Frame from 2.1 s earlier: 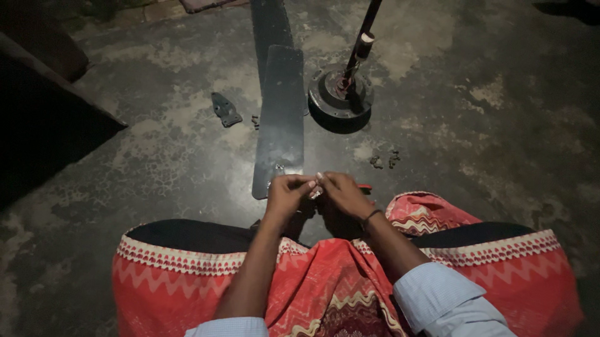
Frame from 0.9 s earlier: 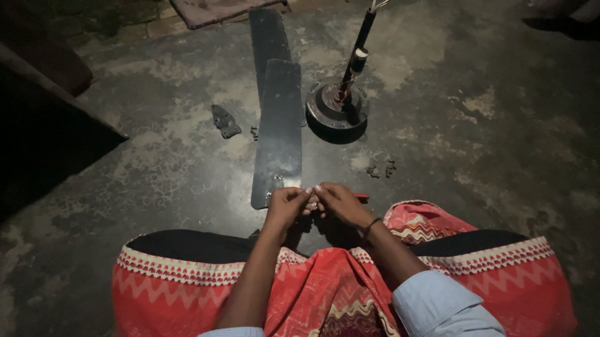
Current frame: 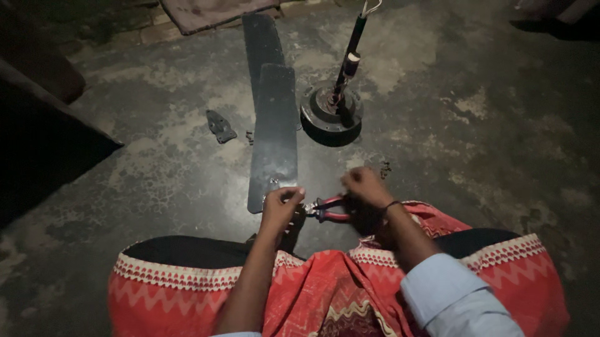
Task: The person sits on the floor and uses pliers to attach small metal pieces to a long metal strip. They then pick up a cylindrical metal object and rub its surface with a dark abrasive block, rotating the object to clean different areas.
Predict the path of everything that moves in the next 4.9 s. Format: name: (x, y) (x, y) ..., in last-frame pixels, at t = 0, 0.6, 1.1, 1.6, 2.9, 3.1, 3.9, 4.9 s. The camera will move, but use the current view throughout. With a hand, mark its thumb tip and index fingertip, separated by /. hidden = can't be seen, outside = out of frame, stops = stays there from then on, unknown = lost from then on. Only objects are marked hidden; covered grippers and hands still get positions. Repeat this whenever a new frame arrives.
long dark metal fan blade: (275, 138) (275, 138) (273, 133) (280, 123) (264, 59) stops
red-handled pliers: (326, 209) (326, 209) (326, 209) (326, 209) (326, 209) (315, 205) (318, 201) (308, 202)
pointed metal blade bracket: hidden hidden hidden hidden (278, 177) (274, 185) (276, 194) (277, 192)
small metal bolt with nut: (344, 180) (367, 172) hidden hidden hidden hidden hidden hidden
left hand: (302, 194)/(301, 194) (298, 193)/(295, 191) (283, 197)/(253, 180) (269, 174)/(248, 175) (284, 183)/(280, 178) (282, 199)/(283, 194) (268, 240)/(260, 234) (277, 207)/(267, 200)
right hand: (343, 177)/(347, 182) (367, 170)/(378, 174) (299, 194)/(307, 181) (312, 170)/(315, 165) (320, 176)/(322, 169) (327, 220)/(324, 197) (305, 222)/(305, 207) (316, 201)/(325, 189)

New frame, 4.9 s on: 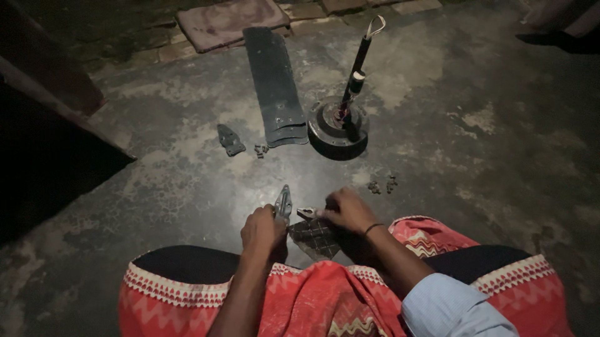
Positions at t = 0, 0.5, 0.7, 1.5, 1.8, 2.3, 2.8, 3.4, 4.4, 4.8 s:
red-handled pliers: (317, 214) (317, 214) (317, 214) (317, 214) (317, 214) (317, 214) (317, 214) (297, 196) (209, 187) (200, 190)
pointed metal blade bracket: (283, 205) (285, 202) (274, 197) (209, 144) (204, 143) (191, 151) (196, 155) stops
dark checked cleaning rag: (316, 238) (325, 220) (333, 194) (324, 209) (321, 211) (320, 211) (335, 218) (315, 212) (353, 204) (347, 220)
left hand: (282, 220)/(273, 213) (290, 212)/(269, 195) (282, 208)/(270, 205) (212, 159)/(197, 145) (241, 164)/(228, 145) (241, 168)/(227, 149) (246, 171)/(233, 146) (300, 188)/(278, 190) (207, 191)/(200, 186) (246, 179)/(234, 165)
right hand: (321, 215)/(330, 203) (331, 208)/(330, 198) (345, 182)/(342, 180) (324, 205)/(326, 197) (323, 206)/(325, 199) (317, 209)/(323, 202) (337, 225)/(342, 203) (325, 203)/(325, 196) (360, 205)/(354, 185) (359, 220)/(355, 198)

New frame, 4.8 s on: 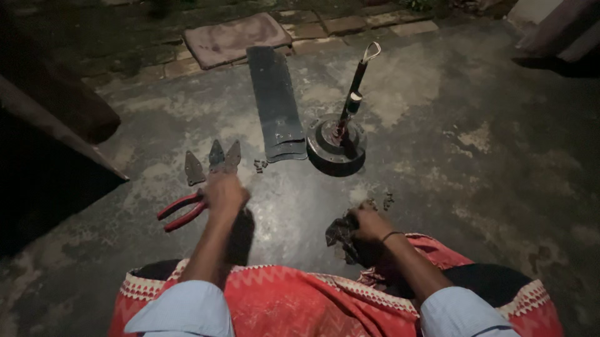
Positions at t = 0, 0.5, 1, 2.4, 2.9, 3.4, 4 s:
black ceiling fan motor with downrod: (336, 145) (345, 143) (336, 146) (312, 226) (311, 218) stops
dark checked cleaning rag: (344, 235) (346, 200) (365, 180) (327, 212) (325, 202) (320, 233) (334, 205)
left hand: (244, 193)/(232, 179) (340, 143)/(327, 113) (353, 125)/(345, 119) (312, 247)/(291, 196) (316, 243)/(288, 187) (316, 247)/(283, 195) (297, 209)/(286, 203)
right hand: (356, 236)/(352, 213) (355, 191)/(358, 174) (376, 172)/(378, 166) (334, 204)/(338, 195) (333, 199)/(333, 190) (328, 235)/(334, 227) (339, 206)/(345, 202)

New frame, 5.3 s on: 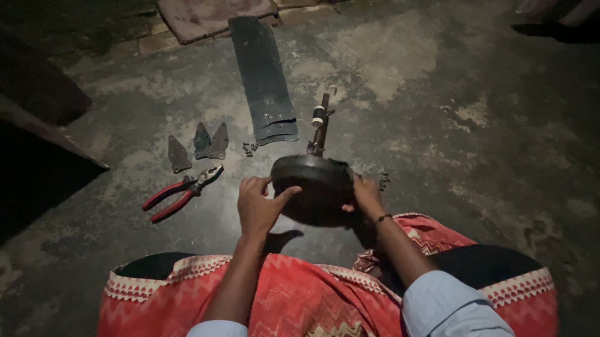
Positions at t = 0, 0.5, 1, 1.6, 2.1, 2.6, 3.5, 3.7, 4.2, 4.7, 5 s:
black ceiling fan motor with downrod: (313, 187) (313, 173) (323, 176) (332, 181) (335, 177) (324, 182) (295, 185) (301, 186) (302, 187) (301, 186) (304, 191)
dark checked cleaning rag: (351, 175) (350, 150) (326, 184) (347, 152) (363, 154) (314, 166) (318, 180) (329, 175) (332, 179) (340, 177) (325, 157)
left hand: (298, 190)/(271, 182) (302, 187)/(269, 156) (302, 194)/(292, 154) (319, 190)/(310, 161) (319, 191)/(306, 160) (311, 191)/(301, 165) (286, 192)/(259, 172) (294, 196)/(266, 165) (291, 199)/(269, 167) (266, 221)/(235, 186) (286, 202)/(259, 163)
right hand: (354, 171)/(349, 191) (351, 160)/(354, 155) (339, 171)/(343, 162) (360, 167)/(364, 155) (372, 156)/(369, 153) (334, 161)/(330, 146) (329, 184)/(327, 159) (346, 177)/(346, 165) (342, 176)/(339, 162) (357, 180)/(353, 173) (336, 168)/(330, 150)

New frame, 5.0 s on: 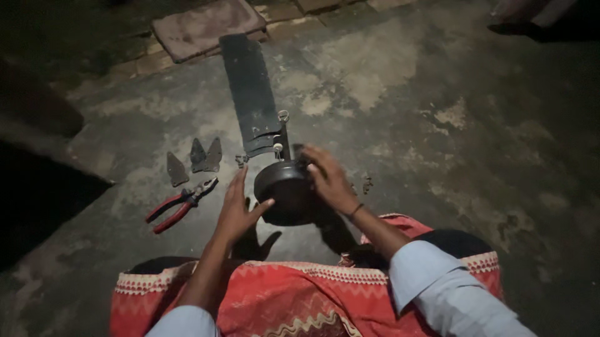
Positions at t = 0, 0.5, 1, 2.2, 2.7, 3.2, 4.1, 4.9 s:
black ceiling fan motor with downrod: (287, 192) (290, 187) (294, 183) (294, 187) (304, 184) (323, 178) (284, 185) (295, 185)
dark checked cleaning rag: (303, 159) (294, 161) hidden (312, 166) (289, 165) (337, 149) (271, 165) (306, 153)
left hand: (270, 203)/(242, 168) (277, 203)/(264, 172) (272, 200)/(259, 172) (274, 201)/(266, 177) (277, 207)/(267, 179) (223, 240)/(213, 219) (273, 195)/(259, 160) (278, 195)/(269, 169)
right hand: (314, 169)/(307, 153) (307, 167)/(300, 161) (331, 153)/(326, 153) (312, 167)/(315, 149) (301, 196)/(282, 180) (341, 163)/(333, 151) (292, 178)/(290, 164) (314, 169)/(316, 146)

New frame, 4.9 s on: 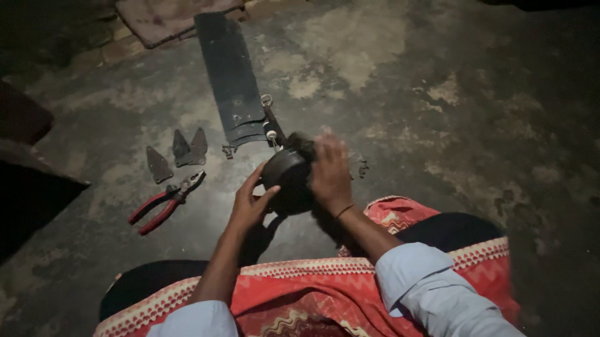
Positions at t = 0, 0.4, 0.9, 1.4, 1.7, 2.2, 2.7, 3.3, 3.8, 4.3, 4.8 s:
dark checked cleaning rag: (303, 147) (287, 165) (327, 147) (308, 147) (301, 148) (319, 158) (322, 151) (297, 162) (305, 174) (302, 158) (316, 189)
left hand: (275, 193)/(263, 165) (276, 191)/(264, 162) (274, 191)/(261, 164) (269, 184)/(250, 164) (273, 186)/(248, 161) (249, 170)/(256, 171) (284, 205)/(258, 163) (282, 209)/(259, 164) (287, 214)/(265, 163) (289, 203)/(264, 162) (291, 207)/(256, 165)
right hand: (312, 164)/(313, 139) (299, 178)/(293, 156) (336, 147)/(327, 155) (318, 151)/(313, 150) (311, 153)/(306, 156) (327, 149)/(317, 166) (322, 159)/(308, 165) (303, 169)/(306, 147) (312, 181)/(308, 169) (305, 159)/(308, 151) (313, 196)/(320, 182)

